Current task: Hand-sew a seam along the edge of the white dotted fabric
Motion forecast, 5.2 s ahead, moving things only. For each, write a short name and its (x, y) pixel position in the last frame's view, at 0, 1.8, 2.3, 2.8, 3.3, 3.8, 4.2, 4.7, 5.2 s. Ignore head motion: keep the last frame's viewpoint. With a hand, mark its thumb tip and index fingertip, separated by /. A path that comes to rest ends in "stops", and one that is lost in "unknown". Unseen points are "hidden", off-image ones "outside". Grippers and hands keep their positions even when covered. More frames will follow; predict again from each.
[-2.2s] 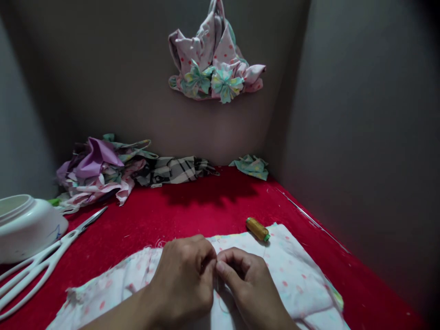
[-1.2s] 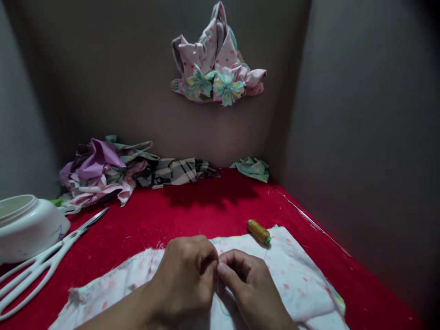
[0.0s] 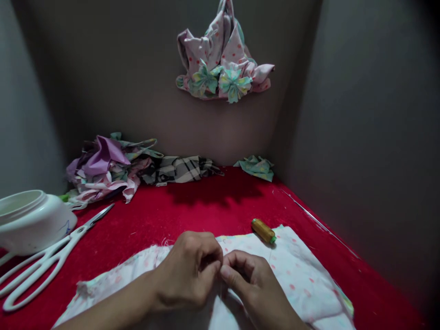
sewing needle: hidden (224, 250) (221, 244) (220, 243) (223, 252) (224, 255) stops
left hand: (213, 265)/(218, 274) (228, 261)/(226, 267) (227, 255)/(225, 261) (224, 253)/(223, 257) (224, 265)/(225, 268) (224, 269)/(227, 274) (225, 269)/(225, 276) (222, 270)/(223, 275) (226, 269)/(224, 274)

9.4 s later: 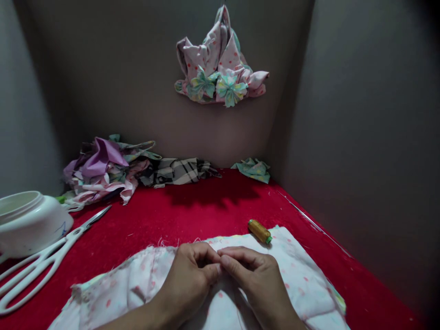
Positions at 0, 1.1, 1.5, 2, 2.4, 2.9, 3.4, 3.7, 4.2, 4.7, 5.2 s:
sewing needle: (220, 258) (222, 258) (222, 259) (222, 259) (222, 259) (222, 260) (222, 260) (220, 260) (220, 276) hidden hidden
left hand: (218, 271)/(223, 273) (223, 269)/(223, 272) (225, 269)/(225, 273) (225, 269)/(225, 273) (224, 269)/(225, 273) (223, 270)/(223, 275) (223, 268)/(224, 274) (218, 258)/(223, 265) (208, 263)/(216, 270) (215, 259)/(216, 269) (214, 249)/(221, 256)
right hand: (221, 258)/(217, 257) (224, 255)/(223, 262) (224, 255)/(222, 262) (225, 255)/(221, 262) (223, 255)/(220, 261) (223, 254)/(219, 259) (222, 256)/(220, 264) (222, 255)/(221, 266) (219, 262)/(219, 271) (219, 260)/(220, 271) (221, 257)/(222, 269)

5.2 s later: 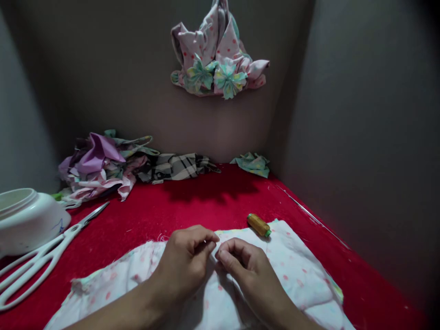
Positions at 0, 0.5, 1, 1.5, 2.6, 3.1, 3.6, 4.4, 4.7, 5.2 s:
golden thread spool: (258, 225) (258, 225) (258, 225) (258, 225) (258, 225) (258, 225) (258, 225) (205, 224) (230, 192) (264, 156)
sewing needle: hidden hidden hidden (208, 238) hidden hidden (199, 253) (160, 223) (152, 201) (153, 185)
left hand: (213, 244)/(220, 250) (208, 260)/(213, 267) (215, 249)/(215, 257) (206, 233)/(204, 238) unknown
right hand: (219, 251)/(221, 263) (217, 255)/(218, 266) (214, 263)/(216, 266) (216, 260)/(218, 265) unknown

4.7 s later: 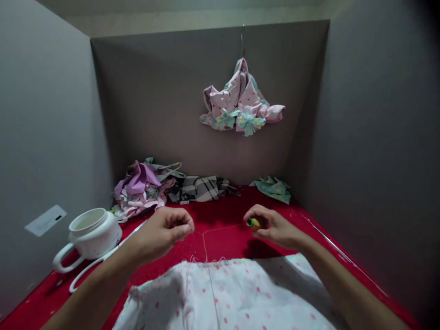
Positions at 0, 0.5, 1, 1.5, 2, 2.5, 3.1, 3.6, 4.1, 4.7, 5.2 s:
golden thread spool: (254, 223) (286, 199) (252, 228) (252, 228) (252, 228) (252, 228) (248, 215) (274, 201) (274, 204) (255, 233) (255, 229)
sewing needle: (198, 232) (194, 216) (213, 226) (218, 232) (210, 226) (208, 226) (199, 215) (175, 215) (153, 216) (174, 228) (203, 244)
left hand: (193, 230)/(189, 236) (189, 212)/(189, 219) (199, 226)/(207, 227) (206, 235)/(210, 240) (201, 229)/(201, 237) (199, 224)/(199, 231) (194, 216)/(191, 219) unknown
right hand: (257, 234)/(246, 222) (286, 193)/(273, 186) (249, 211)/(249, 211) (215, 253)/(215, 264) unknown

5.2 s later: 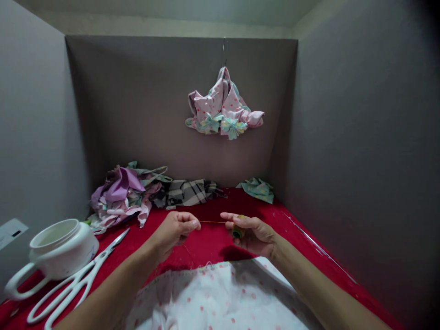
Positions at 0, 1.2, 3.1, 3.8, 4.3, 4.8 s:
golden thread spool: (239, 230) (269, 207) (261, 215) (245, 221) hidden hidden
sewing needle: (187, 250) hidden hidden (142, 252) (144, 247) hidden
left hand: (202, 223)/(198, 229) (137, 188)/(136, 190) (164, 206)/(164, 192) (151, 211)/(152, 211) (140, 254)/(138, 257) (125, 225)/(122, 230)
right hand: (232, 221)/(224, 216) (265, 194)/(259, 196) (252, 200)/(250, 198) (231, 222)/(234, 219) unknown

